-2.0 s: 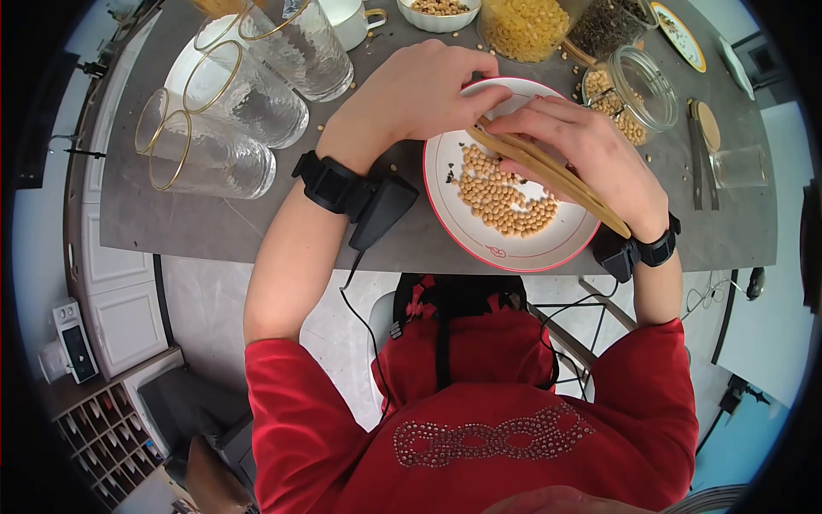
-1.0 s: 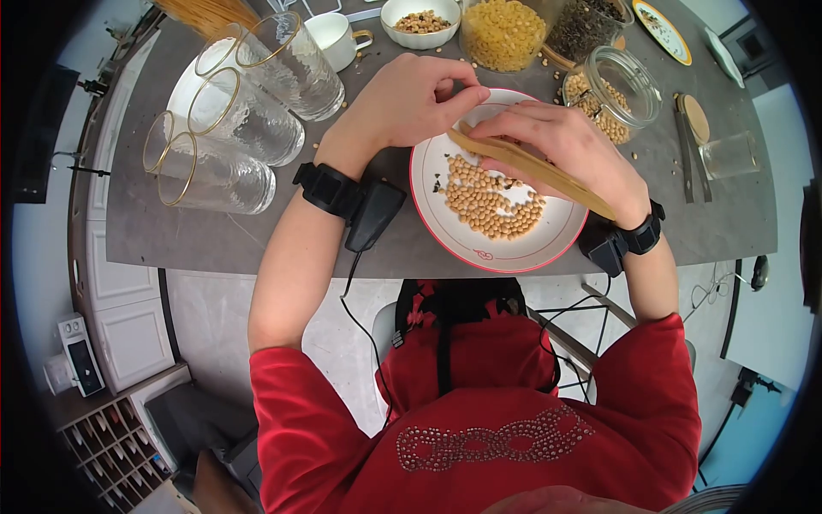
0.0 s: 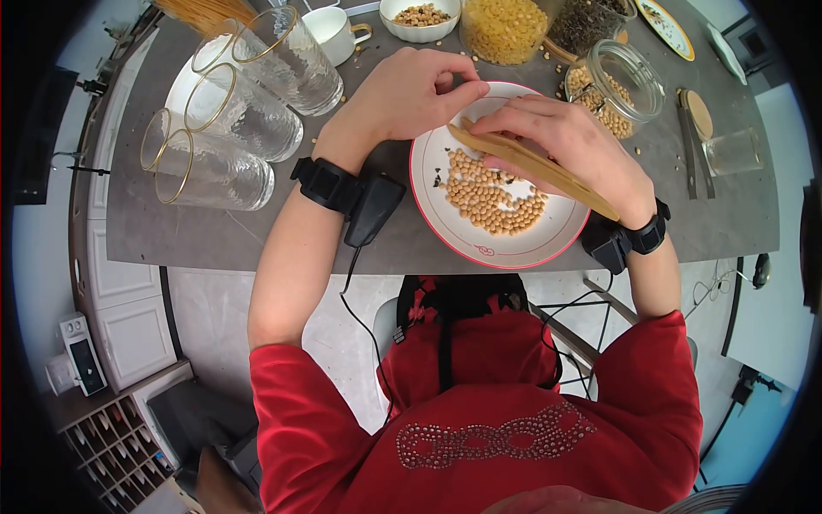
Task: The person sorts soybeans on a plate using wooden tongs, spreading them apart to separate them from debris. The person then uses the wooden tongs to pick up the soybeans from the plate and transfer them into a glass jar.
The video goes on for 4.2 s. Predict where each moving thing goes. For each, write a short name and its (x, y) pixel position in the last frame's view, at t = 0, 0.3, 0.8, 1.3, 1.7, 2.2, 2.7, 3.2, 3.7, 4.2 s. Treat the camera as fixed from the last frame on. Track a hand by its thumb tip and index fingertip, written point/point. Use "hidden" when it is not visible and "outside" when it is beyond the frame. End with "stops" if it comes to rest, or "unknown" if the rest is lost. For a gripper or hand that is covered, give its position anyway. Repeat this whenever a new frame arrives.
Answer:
wooden tongs: (537, 164) (536, 170) (532, 176) (524, 187) (525, 193) (528, 180) stops
right hand: (497, 164)/(486, 130) (494, 169)/(487, 136) (492, 172)/(486, 139) (485, 177)/(482, 144) (488, 186)/(481, 147) (489, 176)/(485, 140) (488, 172)/(487, 137) (495, 167)/(487, 137) stops

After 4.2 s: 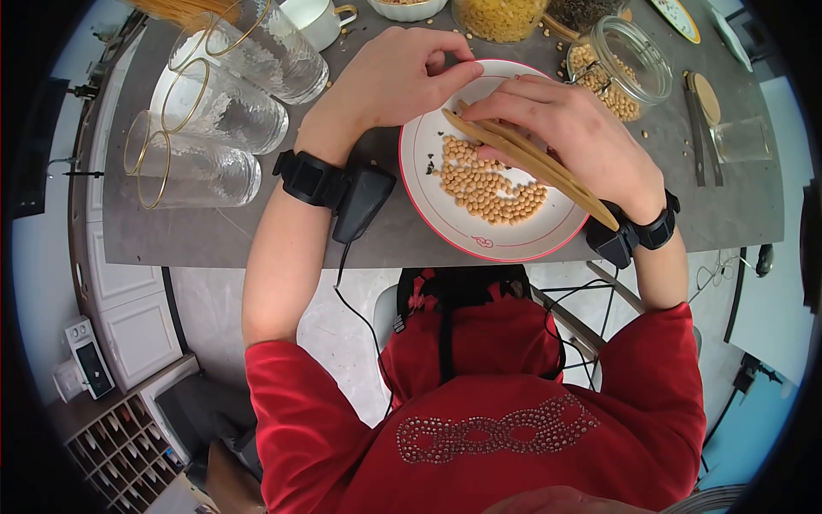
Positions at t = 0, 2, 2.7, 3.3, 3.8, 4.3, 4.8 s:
wooden tongs: (533, 159) (534, 174) (534, 176) (532, 179) (531, 186) stops
right hand: (495, 154)/(484, 120) (496, 165)/(487, 127) (495, 162)/(486, 128) (493, 170)/(482, 131) (490, 173)/(481, 133) stops

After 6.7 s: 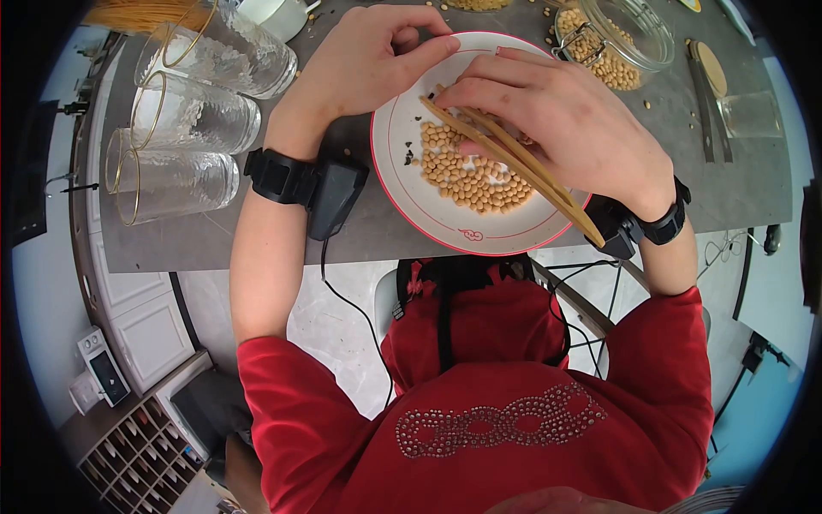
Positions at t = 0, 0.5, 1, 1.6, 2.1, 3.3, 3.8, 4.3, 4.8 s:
right hand: (482, 135)/(461, 104) (481, 135)/(461, 104) (479, 137)/(460, 104) (477, 137)/(458, 103) (469, 157)/(454, 107) (470, 147)/(458, 105) (485, 128)/(457, 103) stops

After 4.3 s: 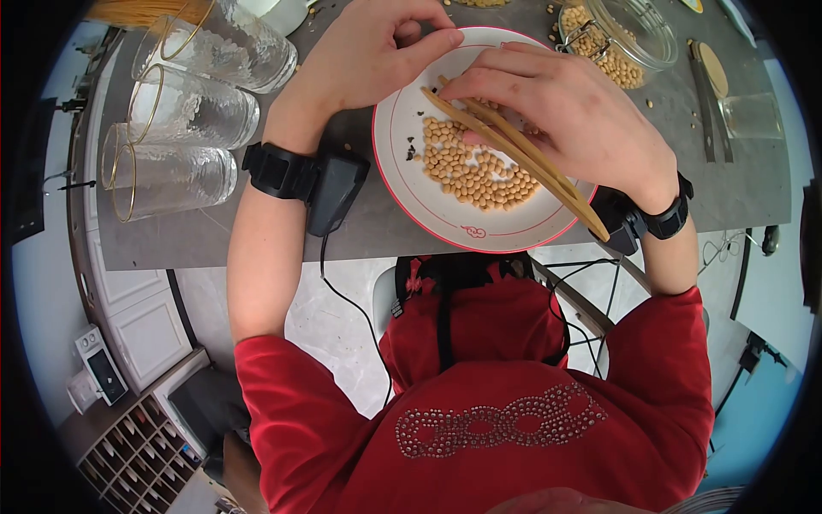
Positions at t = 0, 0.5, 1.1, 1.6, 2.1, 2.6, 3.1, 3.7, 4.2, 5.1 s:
right hand: (496, 121)/(465, 96) (495, 119)/(465, 95) (497, 120)/(467, 95) (498, 121)/(467, 95) (481, 142)/(468, 95) (481, 147)/(467, 97) (479, 147)/(464, 97) (479, 149)/(465, 98) (489, 139)/(465, 94) (485, 145)/(461, 95)

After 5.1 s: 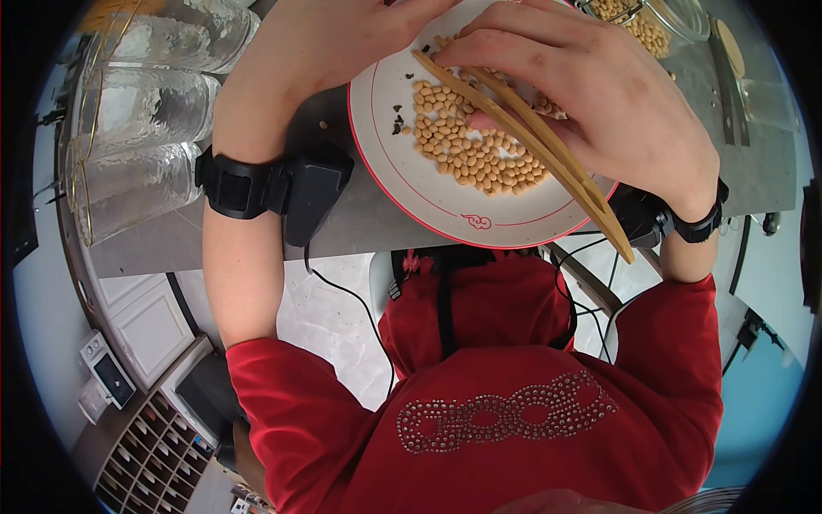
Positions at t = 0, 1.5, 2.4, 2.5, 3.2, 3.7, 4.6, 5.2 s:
right hand: (500, 116)/(467, 53) (503, 112)/(472, 52) (509, 107)/(475, 44) (509, 107)/(476, 47) (512, 105)/(487, 49) (509, 107)/(481, 50) (517, 114)/(485, 54) (523, 105)/(490, 53)

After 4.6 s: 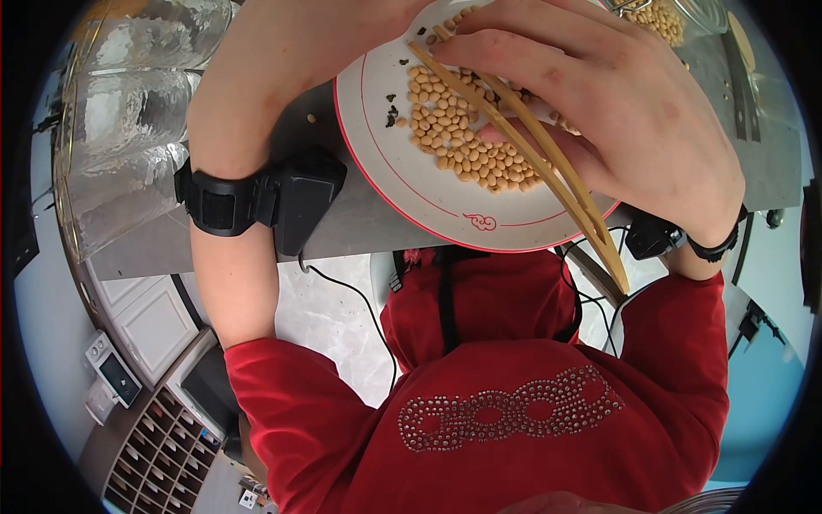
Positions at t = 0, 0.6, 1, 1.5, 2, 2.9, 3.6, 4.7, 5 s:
wooden tongs: (534, 146) (542, 137) (557, 119) (556, 106) (557, 104) (558, 101) (559, 104) (556, 116) (555, 119)
right hand: (513, 112)/(472, 41) (520, 100)/(480, 40) (511, 92)/(471, 26) (491, 86)/(469, 31) (492, 84)/(467, 31) (491, 86)/(463, 28) (502, 82)/(463, 23) (510, 89)/(466, 28) (518, 92)/(476, 31)

